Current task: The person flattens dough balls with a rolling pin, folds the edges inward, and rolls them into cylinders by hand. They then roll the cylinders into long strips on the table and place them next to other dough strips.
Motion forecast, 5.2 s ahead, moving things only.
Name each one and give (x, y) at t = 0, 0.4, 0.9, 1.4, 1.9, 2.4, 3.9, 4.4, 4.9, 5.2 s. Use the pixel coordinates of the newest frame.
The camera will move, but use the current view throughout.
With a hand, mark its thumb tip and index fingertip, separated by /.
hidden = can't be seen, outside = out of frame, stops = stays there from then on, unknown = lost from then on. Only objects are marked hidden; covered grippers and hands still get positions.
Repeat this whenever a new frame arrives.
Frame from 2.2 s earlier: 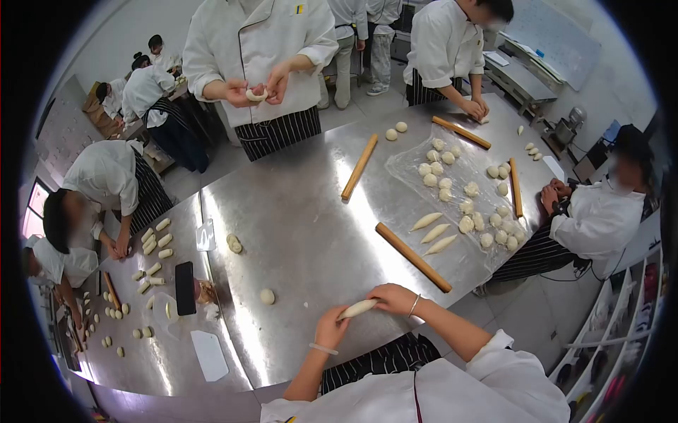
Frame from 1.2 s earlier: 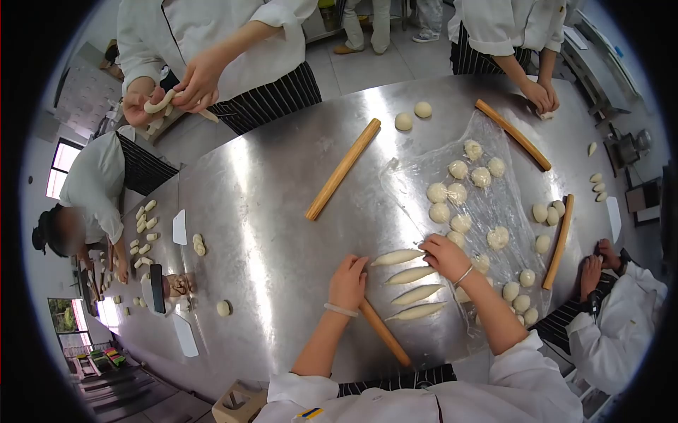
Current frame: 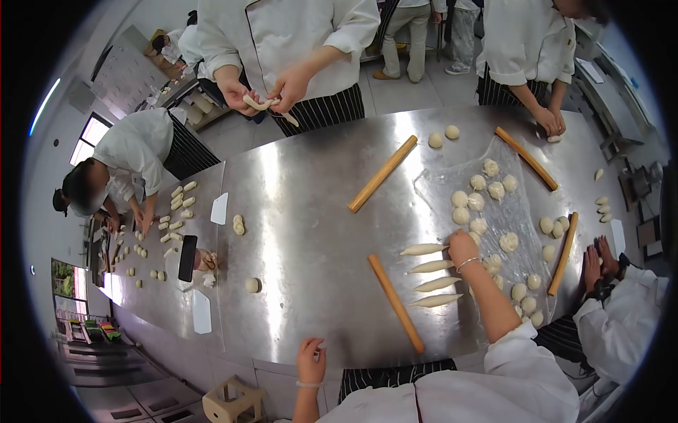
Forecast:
tapered dough piece: (423, 250) (423, 250) (423, 250) (424, 248) (321, 317) (307, 315) (314, 315) (313, 312) (311, 318) (330, 321)
left hand: (324, 349)/(323, 340) (305, 355)/(305, 348) (352, 331)/(354, 324) (417, 254)/(418, 242) (316, 324)/(315, 313) (290, 326)/(286, 310) (307, 336)/(290, 311) (296, 341)/(280, 319) (304, 322)/(302, 312) (321, 328)/(322, 315)
right hand: (452, 244)/(453, 243) (471, 254)/(472, 252) (442, 255)/(440, 241) (429, 254)/(424, 241) (326, 323)/(321, 310) (329, 328)/(332, 306) (314, 339)/(332, 316) (327, 339)/(345, 315) (312, 322)/(309, 314) (331, 329)/(334, 311)

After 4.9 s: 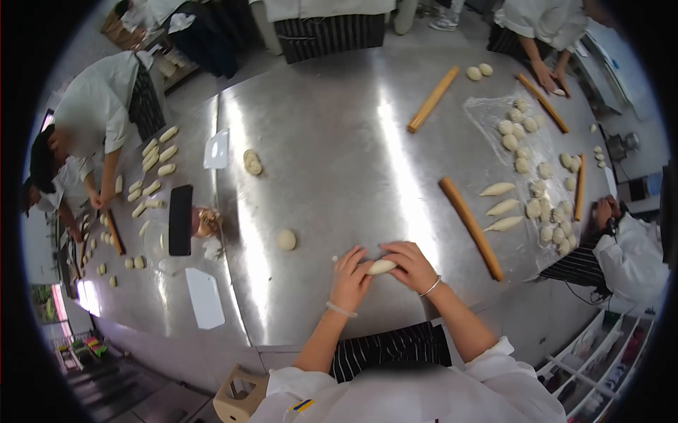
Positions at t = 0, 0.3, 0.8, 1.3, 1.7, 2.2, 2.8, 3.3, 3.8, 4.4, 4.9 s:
tapered dough piece: (380, 266) (422, 261) (501, 177) (493, 177) (495, 177) (489, 181) (494, 180) stops
left hand: (371, 275)/(371, 260) (414, 272)/(411, 255) (499, 183)/(493, 175) (477, 187)/(477, 177) (475, 187)/(475, 182) (474, 239)/(475, 233) (429, 297)/(429, 292) (400, 310)/(399, 306) (402, 317)/(401, 311) (397, 314)/(399, 307) (375, 309)/(373, 304)
right hand: (387, 271)/(386, 259) (433, 268)/(432, 243) (508, 179)/(505, 169) (509, 179)/(507, 171) (512, 179)/(511, 176) (507, 178)/(507, 181) (544, 208)/(544, 204) (510, 205)/(504, 179) (491, 205)/(494, 177) (497, 203)/(502, 179) (510, 199)/(506, 181)

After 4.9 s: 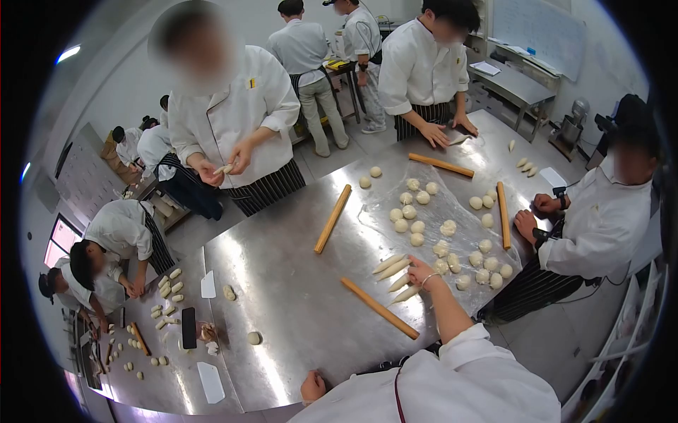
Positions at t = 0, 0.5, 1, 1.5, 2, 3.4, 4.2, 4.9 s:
left hand: (319, 377)/(317, 373) (293, 341)/(296, 339) outside (323, 346)/(335, 342) (338, 340)/(342, 335) (277, 382)/(275, 373) stops
right hand: (407, 272)/(407, 257) (420, 284)/(412, 281) (420, 314)/(416, 317) (428, 286)/(431, 282) (408, 292)/(413, 290) (305, 358)/(306, 354) (338, 350)/(341, 348) (314, 326)/(317, 326)

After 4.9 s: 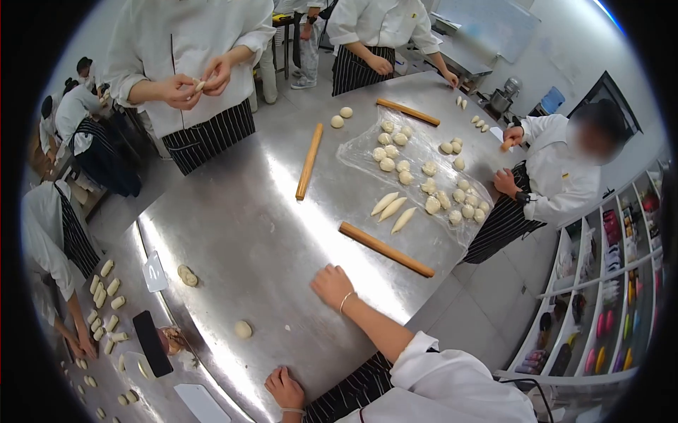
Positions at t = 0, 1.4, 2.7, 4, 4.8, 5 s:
tapered dough piece: hidden (344, 307) (341, 320) hidden hidden hidden
round dough ball: (243, 329) (243, 329) (243, 329) (424, 243) (427, 234) (428, 233)
left hand: (290, 381)/(284, 368) (290, 379)/(283, 367) (284, 377)/(275, 365) (436, 237)/(431, 234) (437, 230)/(428, 227) (438, 231)/(430, 228)
right hand: (317, 290)/(321, 289) (339, 305)/(342, 303) (336, 328)/(336, 320) (435, 243)/(435, 230) (444, 209)/(446, 208) (443, 212)/(446, 209)

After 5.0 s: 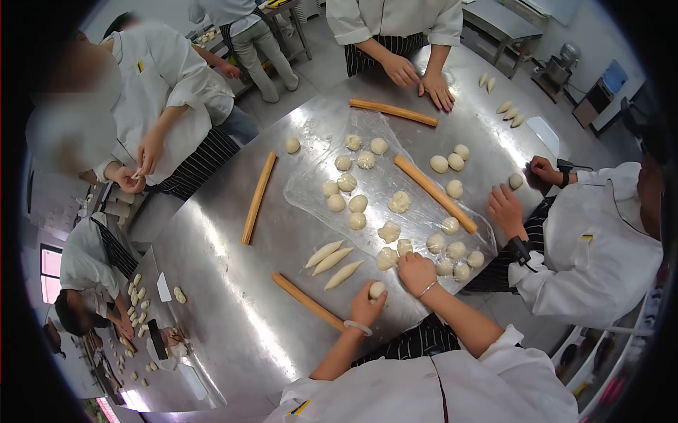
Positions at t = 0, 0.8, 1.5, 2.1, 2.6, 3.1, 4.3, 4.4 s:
round dough ball: (377, 290) hidden hidden (391, 257) (302, 324) (238, 363) hidden hidden
clear plastic wrap sheet: (387, 208) (391, 196) (389, 199) (391, 197) (398, 194) stops
left hand: (385, 293)/(380, 286) (426, 235)/(422, 212) (396, 233)/(392, 223) (393, 266)/(388, 256) (297, 343)/(294, 332) (242, 363)/(238, 359) unknown
right hand: (400, 268)/(406, 265) (419, 267)/(427, 266) (415, 272)/(423, 272) (405, 278)/(414, 272) (323, 319)/(325, 307) (256, 348)/(257, 344) unknown

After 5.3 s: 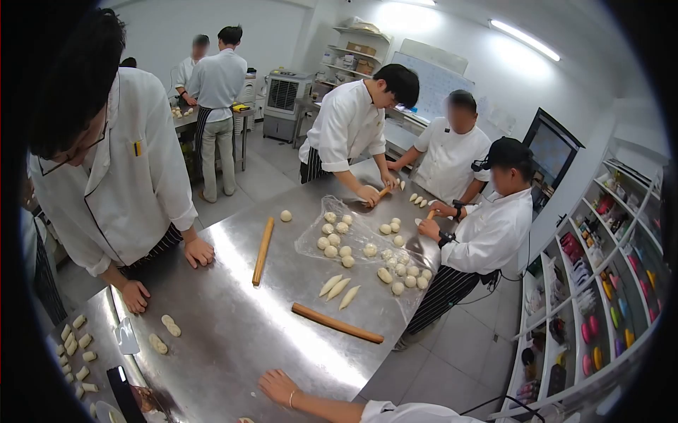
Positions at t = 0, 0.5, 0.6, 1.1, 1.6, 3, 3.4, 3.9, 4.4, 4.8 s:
tapered dough piece: hidden hidden hidden hidden hidden hidden hidden (297, 391) (292, 393) (279, 366)
right hand: (261, 387)/(261, 383) (270, 379)/(271, 374) (292, 377)/(292, 371) (297, 390)/(293, 386) (271, 400)/(273, 398) (290, 406)/(286, 403) (283, 398)/(284, 396) (293, 394)/(291, 383) (289, 397)/(287, 385) (275, 375)/(275, 361)

